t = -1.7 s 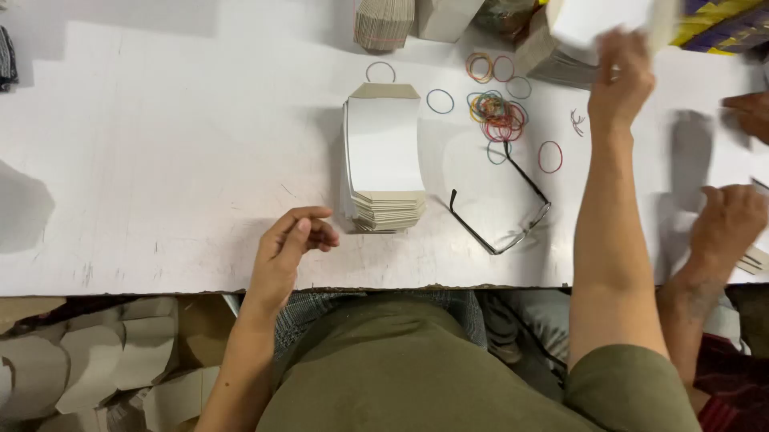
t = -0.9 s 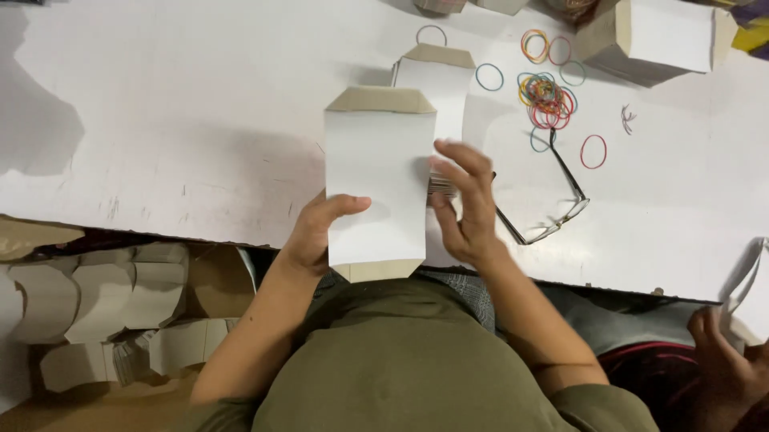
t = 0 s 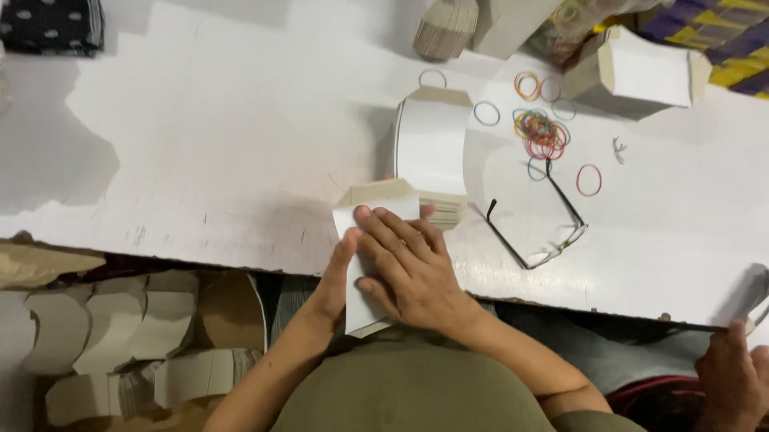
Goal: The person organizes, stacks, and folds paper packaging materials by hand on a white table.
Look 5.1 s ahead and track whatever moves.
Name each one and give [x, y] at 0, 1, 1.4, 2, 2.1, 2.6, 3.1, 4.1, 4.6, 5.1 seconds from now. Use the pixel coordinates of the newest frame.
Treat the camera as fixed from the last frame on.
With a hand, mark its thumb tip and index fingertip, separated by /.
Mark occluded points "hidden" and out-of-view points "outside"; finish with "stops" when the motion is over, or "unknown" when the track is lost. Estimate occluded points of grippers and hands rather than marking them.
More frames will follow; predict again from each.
bundle of white paper packaging blanks: [375, 254] [349, 214] [306, 205] [347, 206] [365, 223] [388, 267] [359, 235] [338, 209] [340, 217] [407, 263]
left hand: [342, 238]/[396, 207] [329, 202]/[364, 173] [260, 192]/[322, 150] [306, 201]/[378, 173] [335, 230]/[391, 202] [394, 288]/[400, 216] [338, 230]/[387, 216] [326, 201]/[356, 167] [327, 214]/[360, 172] [396, 276]/[428, 227]
right hand: [361, 275]/[363, 230] [344, 287]/[347, 224] [431, 189]/[438, 161] [358, 304]/[369, 279] [369, 280]/[386, 246] [414, 207]/[431, 201] [393, 237]/[405, 216] [427, 217]/[425, 194] [432, 200]/[441, 191] [431, 188]/[463, 165]

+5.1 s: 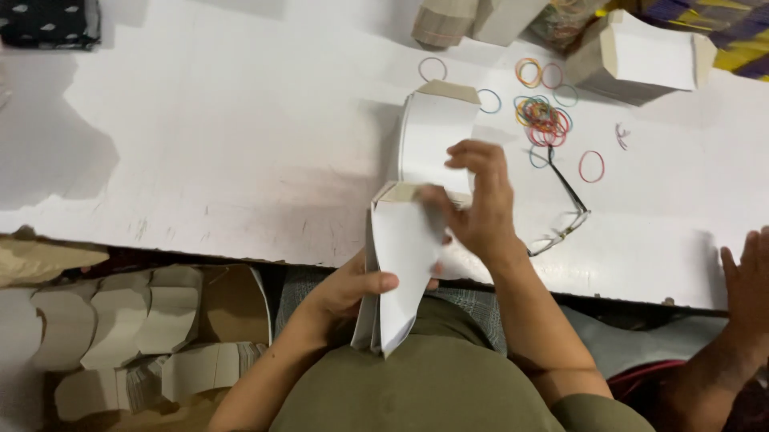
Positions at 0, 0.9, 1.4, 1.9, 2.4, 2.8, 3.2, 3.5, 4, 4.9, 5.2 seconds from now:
bundle of white paper packaging blanks: [400, 264] [408, 269] [406, 275] [327, 214] [332, 215] [369, 240] [375, 251] [375, 249] [370, 240] [385, 269] [389, 268]
left hand: [389, 279]/[421, 225] [406, 287]/[429, 249] [391, 283]/[431, 240] [309, 205]/[341, 170] [317, 213]/[351, 183] [351, 250]/[369, 230] [367, 271]/[375, 232] [366, 266]/[377, 227] [353, 271]/[351, 244] [362, 264]/[407, 238] [365, 257]/[419, 233]
right hand: [423, 186]/[454, 161] [434, 209]/[421, 171] [449, 180]/[430, 186] [415, 227]/[418, 206] [386, 282]/[386, 274] [365, 270]/[377, 238] [368, 243]/[373, 225] [369, 238]/[375, 226] [417, 210]/[423, 199] [416, 200]/[418, 173] [426, 184]/[427, 179]

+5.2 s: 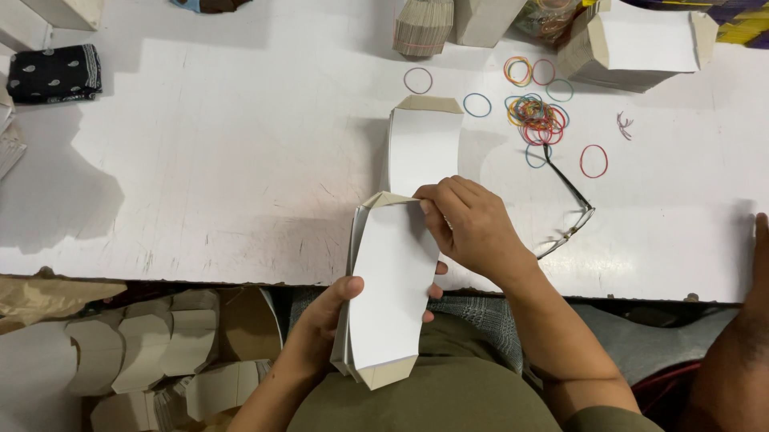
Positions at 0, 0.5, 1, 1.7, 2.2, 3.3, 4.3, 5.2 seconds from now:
bundle of white paper packaging blanks: [389, 288] [397, 284] [348, 221] [320, 245] [351, 239] [309, 243] [393, 286] [327, 249]
left hand: [357, 282]/[420, 252] [384, 288]/[425, 266] [347, 280]/[369, 183] [294, 260]/[342, 196] [323, 248]/[378, 207] [289, 245]/[335, 192] [382, 303]/[428, 268] [287, 250]/[349, 198]
right hand: [423, 203]/[424, 198] [417, 204]/[425, 199] [364, 348]/[354, 298] [428, 221]/[427, 203] [370, 326]/[384, 313] [388, 280]/[391, 259] [405, 221]/[400, 195] [433, 221]/[430, 208]

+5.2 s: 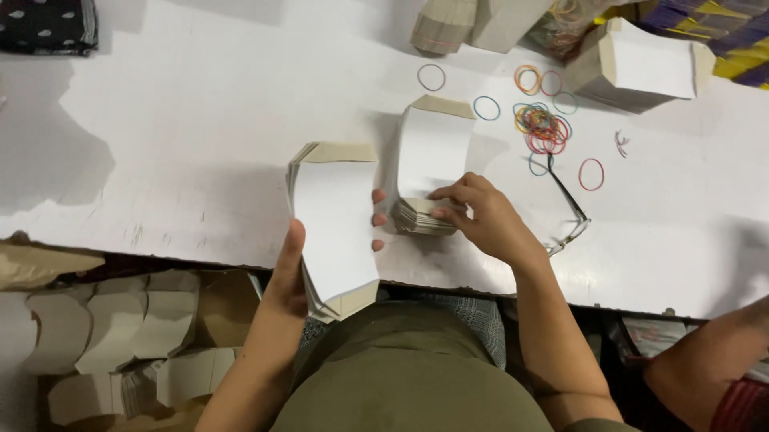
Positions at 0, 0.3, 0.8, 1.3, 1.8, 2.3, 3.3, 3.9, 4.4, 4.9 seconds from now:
bundle of white paper packaging blanks: [334, 230] [352, 228] [407, 274] [333, 222] [342, 224] [411, 286] [343, 239] [401, 289] [374, 253] [348, 234]
left hand: [297, 227]/[356, 180] [321, 220]/[374, 200] [411, 310]/[435, 256] [356, 261]/[360, 180] [294, 220]/[361, 173] [411, 316]/[432, 264] [320, 242]/[363, 191] [398, 308]/[426, 259] [381, 276]/[393, 211] [299, 228]/[367, 182]
right hand: [437, 211]/[434, 197] [388, 280]/[396, 275] [440, 203]/[460, 200] [374, 345]/[369, 289] [429, 231]/[442, 217] [426, 228]/[458, 204] [432, 228]/[432, 209] [411, 254]/[452, 213] [393, 277]/[412, 246] [434, 222]/[430, 202]

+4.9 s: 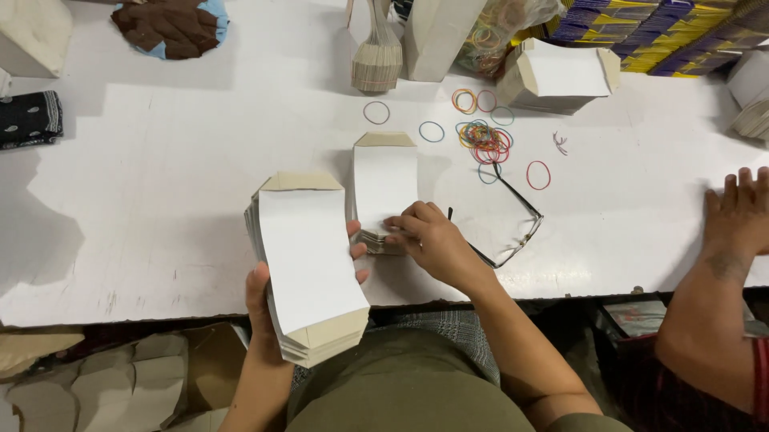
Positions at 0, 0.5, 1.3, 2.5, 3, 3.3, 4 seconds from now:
bundle of white paper packaging blanks: [309, 264] [323, 260] [299, 268] [363, 330] [325, 291] [312, 267] [378, 312]
left hand: [258, 264]/[323, 215] [301, 277]/[351, 238] [291, 283]/[311, 219] [343, 334]/[372, 296] [326, 319]/[340, 242] [302, 281]/[319, 224] [380, 335]/[404, 275]
right hand: [396, 242]/[389, 225] [357, 349]/[375, 320] [395, 237]/[392, 202] [379, 285]/[402, 234] [395, 255]/[390, 224] [388, 258]/[406, 246] [403, 246]/[405, 223]

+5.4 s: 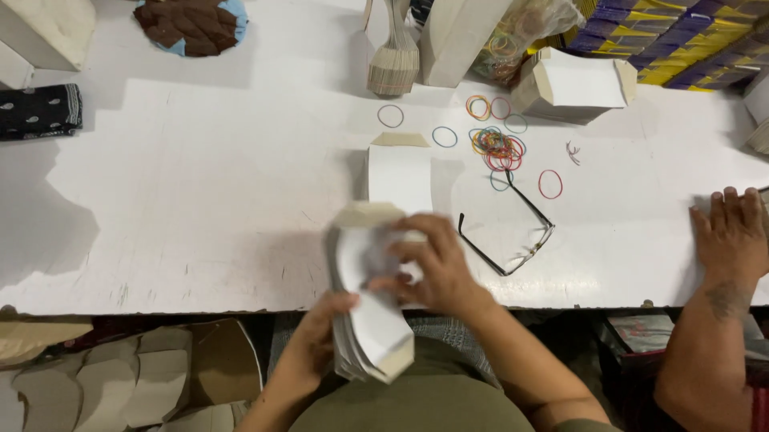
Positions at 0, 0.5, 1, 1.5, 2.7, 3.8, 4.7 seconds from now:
bundle of white paper packaging blanks: [370, 290] [350, 287] [314, 271] [333, 267] [312, 270] [327, 276] [371, 303]
left hand: [352, 288]/[361, 282] [350, 300]/[364, 255] [284, 266]/[334, 224] [311, 282]/[358, 246] [299, 281]/[335, 235] [324, 291]/[349, 245] [352, 318]/[398, 272]
right hand: [368, 286]/[393, 248] [378, 281]/[393, 259] [394, 262]/[395, 238] [357, 348]/[374, 324] [370, 302]/[388, 296] [388, 280]/[388, 255] [399, 224]/[425, 192]

